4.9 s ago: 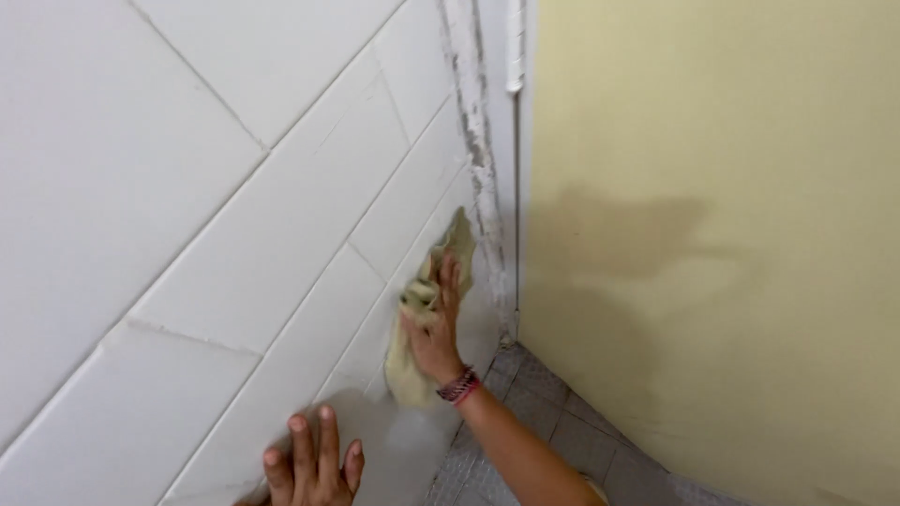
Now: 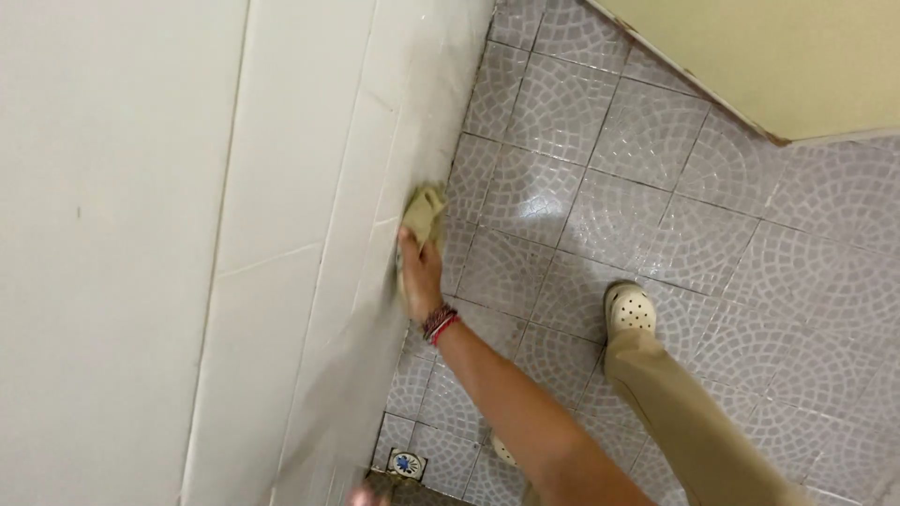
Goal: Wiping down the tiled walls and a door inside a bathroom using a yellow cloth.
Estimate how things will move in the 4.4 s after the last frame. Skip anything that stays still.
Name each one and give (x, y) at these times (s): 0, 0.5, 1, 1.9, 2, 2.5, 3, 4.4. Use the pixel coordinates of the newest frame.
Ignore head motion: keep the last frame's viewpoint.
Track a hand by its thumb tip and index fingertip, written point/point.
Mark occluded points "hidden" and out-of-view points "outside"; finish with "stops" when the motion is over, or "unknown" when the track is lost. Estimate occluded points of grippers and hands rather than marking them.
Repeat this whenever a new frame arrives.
yellow cloth: (420, 225) (420, 90) (422, 0) (468, 51) (476, 45) (501, 75) (533, 19) hidden
right hand: (403, 228)/(418, 212) (400, 134)/(384, 118) (419, 35)/(394, 18) outside/(473, 18) (481, 20)/(463, 51) (515, 64)/(511, 71) (552, 5)/(532, 30) unknown

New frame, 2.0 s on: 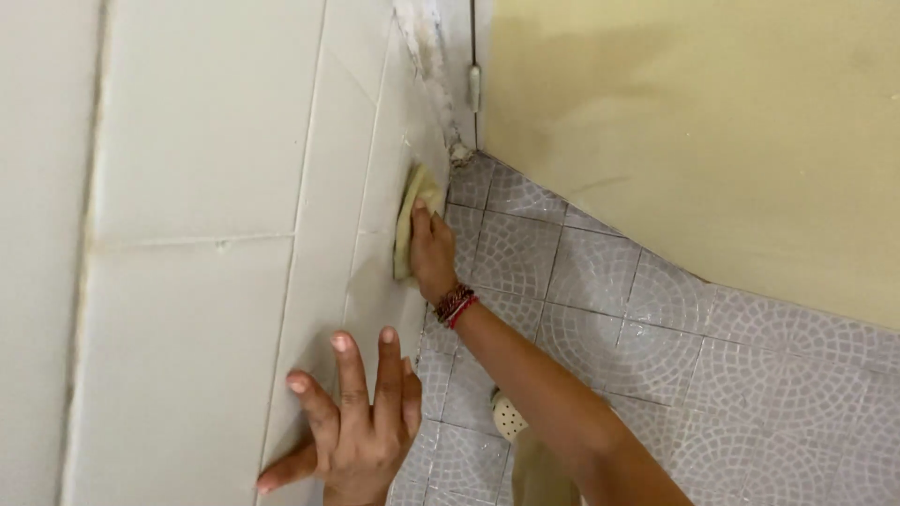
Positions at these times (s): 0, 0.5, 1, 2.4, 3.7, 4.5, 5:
yellow cloth: (416, 211) (445, 209) (467, 166) hidden hidden hidden hidden
left hand: (398, 356)/(375, 325) (399, 393)/(395, 358) (415, 373)/(404, 335) unknown
right hand: (417, 200)/(409, 210) (454, 203)/(453, 202) (478, 161)/(468, 170) unknown

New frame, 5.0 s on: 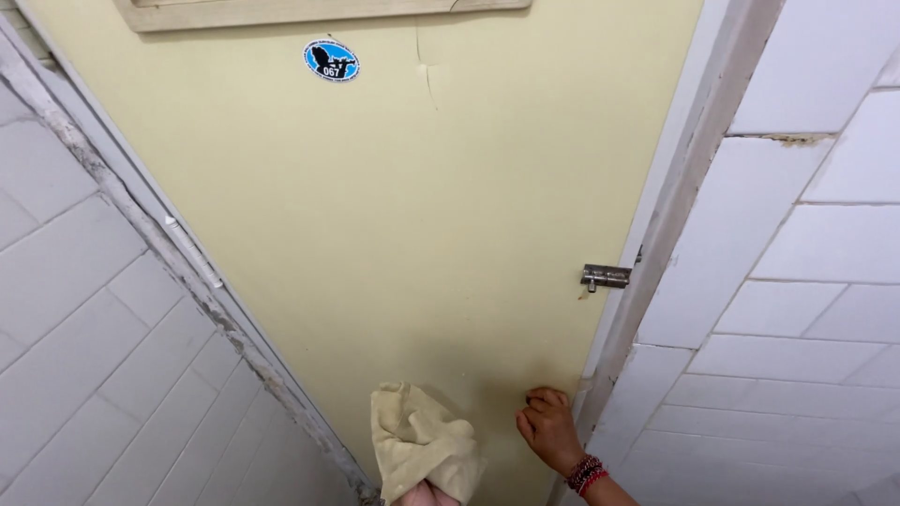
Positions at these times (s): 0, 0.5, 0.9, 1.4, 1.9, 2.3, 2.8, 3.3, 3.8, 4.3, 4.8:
yellow cloth: (396, 398) (339, 382) (288, 367) (224, 261) (293, 294) (274, 297) (255, 283) (266, 298) (219, 232) (250, 283) (223, 242)
pale yellow door: (408, 218) (421, 226) (456, 225) (501, 212) (490, 210) (505, 214) (393, 208) stops
right hand: (516, 413)/(524, 417) (523, 407)/(528, 409) (529, 402)/(533, 401) (558, 388)/(563, 386) (537, 382)/(547, 387) (539, 389)/(547, 394) (391, 221)/(379, 194) (367, 192)/(371, 153) stops

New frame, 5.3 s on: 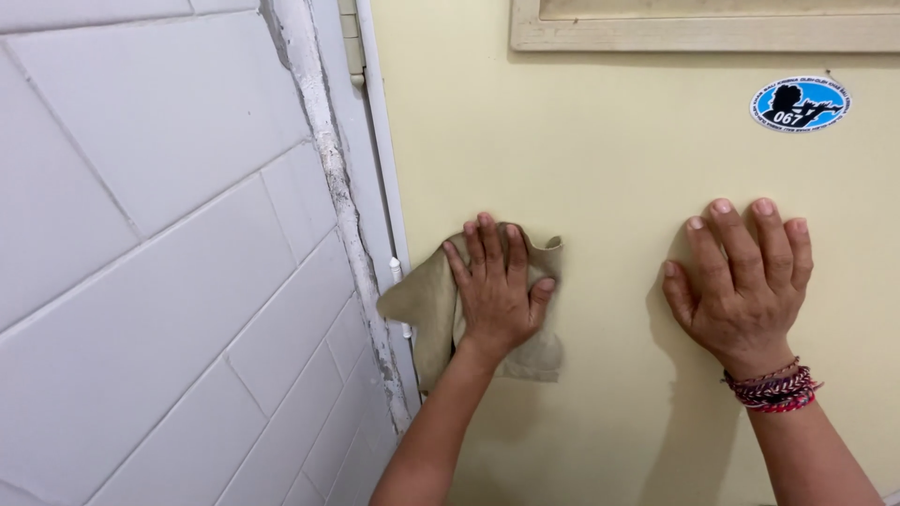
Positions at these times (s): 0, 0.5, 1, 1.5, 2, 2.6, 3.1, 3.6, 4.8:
yellow cloth: (471, 302) (452, 272) (444, 284) (454, 224) (471, 257) (478, 269) (488, 304) (528, 315) (655, 302)
left hand: (545, 274)/(503, 225) (484, 215)/(456, 186) (472, 234)/(441, 195) (438, 164)/(390, 128) (493, 211)/(460, 174) (500, 228)/(462, 182) (559, 258)/(524, 209) (578, 278)/(557, 230) (714, 237)/(657, 190)
right hand: (672, 264)/(695, 220) (671, 269)/(693, 227) (674, 271)/(694, 228) (679, 270)/(701, 226) (676, 270)/(696, 227) (676, 267)/(692, 227) (684, 266)/(699, 229) (699, 266)/(710, 233) outside

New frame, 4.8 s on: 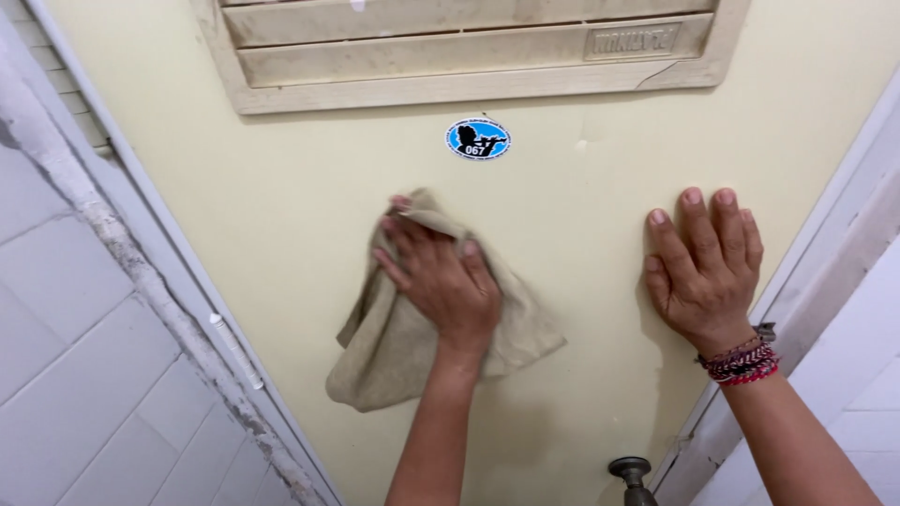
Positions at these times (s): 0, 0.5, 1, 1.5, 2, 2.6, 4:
yellow cloth: (429, 309) (528, 391) (520, 305) (558, 304) (547, 377) (600, 342) (585, 356)
left hand: (469, 244)/(416, 210) (555, 362)/(530, 324) (553, 249)/(522, 206) (584, 272)/(570, 229) (564, 347)/(568, 313) (628, 303)/(619, 264) (623, 336)/(642, 309)
right hand: (653, 250)/(654, 209) (649, 257)/(649, 216) (649, 257)/(647, 221) (720, 277)/(711, 229) (761, 303)/(745, 235) (773, 304)/(758, 232) (687, 142)/(724, 79)

